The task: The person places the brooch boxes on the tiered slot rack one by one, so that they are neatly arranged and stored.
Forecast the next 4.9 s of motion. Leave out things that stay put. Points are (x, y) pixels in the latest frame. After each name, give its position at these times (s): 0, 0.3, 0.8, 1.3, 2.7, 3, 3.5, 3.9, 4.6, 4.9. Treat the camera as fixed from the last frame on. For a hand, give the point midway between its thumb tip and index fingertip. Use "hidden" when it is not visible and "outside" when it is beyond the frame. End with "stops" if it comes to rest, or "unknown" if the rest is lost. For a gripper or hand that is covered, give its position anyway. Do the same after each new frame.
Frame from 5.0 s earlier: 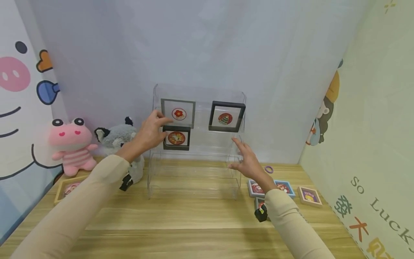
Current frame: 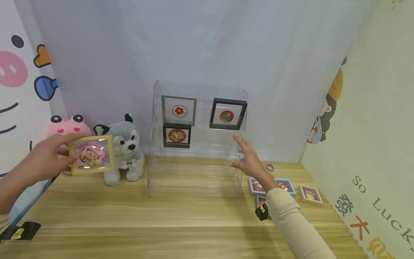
yellow brooch box with pink badge: (91, 155) (129, 141) (188, 135) (214, 132) (223, 138) stops
left hand: (89, 146) (124, 133) (181, 126) (206, 123) (213, 131) (210, 130) (174, 140) (161, 159) (159, 166) (159, 167)
right hand: (228, 149) (228, 149) (228, 148) (228, 148) (230, 148) (230, 148) (230, 148) (230, 149) (246, 148) (253, 165)

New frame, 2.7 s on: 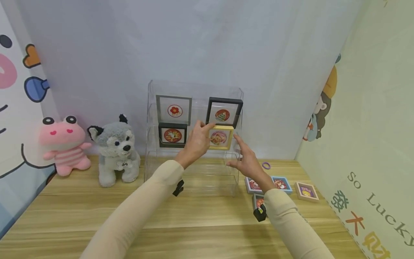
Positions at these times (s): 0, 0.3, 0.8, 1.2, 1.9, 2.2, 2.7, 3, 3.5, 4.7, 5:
lavender brooch box with red badge: (253, 185) (253, 185) (253, 185) (253, 185) (253, 185) (253, 185) (253, 185) (255, 183) (257, 182) (262, 168) (247, 164)
left hand: (210, 130) (206, 129) (170, 141) (157, 159) (155, 166) stops
right hand: (227, 147) (226, 147) (227, 147) (226, 148) (242, 147) (250, 164) (254, 179) (253, 181) (253, 181) (260, 165) (247, 161)

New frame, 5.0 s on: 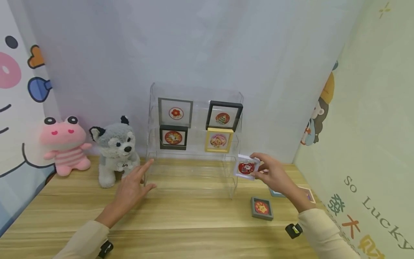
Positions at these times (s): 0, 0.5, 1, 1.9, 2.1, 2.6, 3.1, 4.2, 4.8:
lavender brooch box with red badge: (246, 167) (212, 162) (186, 157) (174, 163) stops
right hand: (246, 164) (213, 158) (189, 153) (178, 158) (177, 158) (177, 158) (185, 154) (238, 165) (254, 195)

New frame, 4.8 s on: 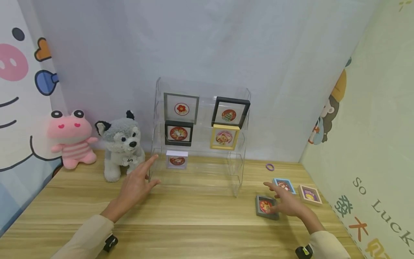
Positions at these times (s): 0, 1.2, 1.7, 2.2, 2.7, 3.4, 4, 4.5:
small gray brooch box with red and gold badge: (267, 207) (267, 202) (267, 200) (268, 194) (265, 176) (242, 155) (222, 153) (218, 159)
right hand: (259, 193) (260, 200) (262, 197) (264, 189) (262, 172) (241, 150) (220, 149) (216, 154)

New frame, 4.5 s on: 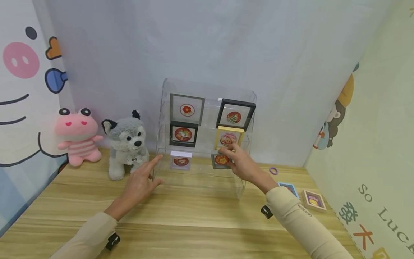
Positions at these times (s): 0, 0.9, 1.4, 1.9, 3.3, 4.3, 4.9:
right hand: (219, 156) (223, 157) (225, 157) (226, 157) (300, 182) (303, 194) (304, 194)

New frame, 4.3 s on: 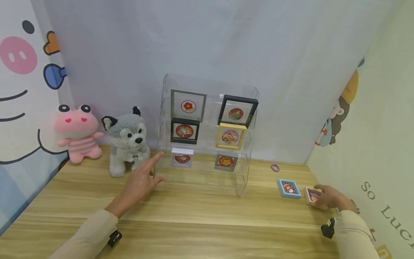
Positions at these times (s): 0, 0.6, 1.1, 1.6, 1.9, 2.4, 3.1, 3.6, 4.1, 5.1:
beige brooch box with purple badge: (314, 196) (314, 195) (315, 196) (316, 194) (318, 190) (312, 170) (271, 155) (245, 162) (229, 169) (219, 181)
right hand: (305, 191) (305, 191) (307, 193) (308, 190) (312, 186) (306, 165) (268, 151) (245, 157) (229, 165) (218, 177)

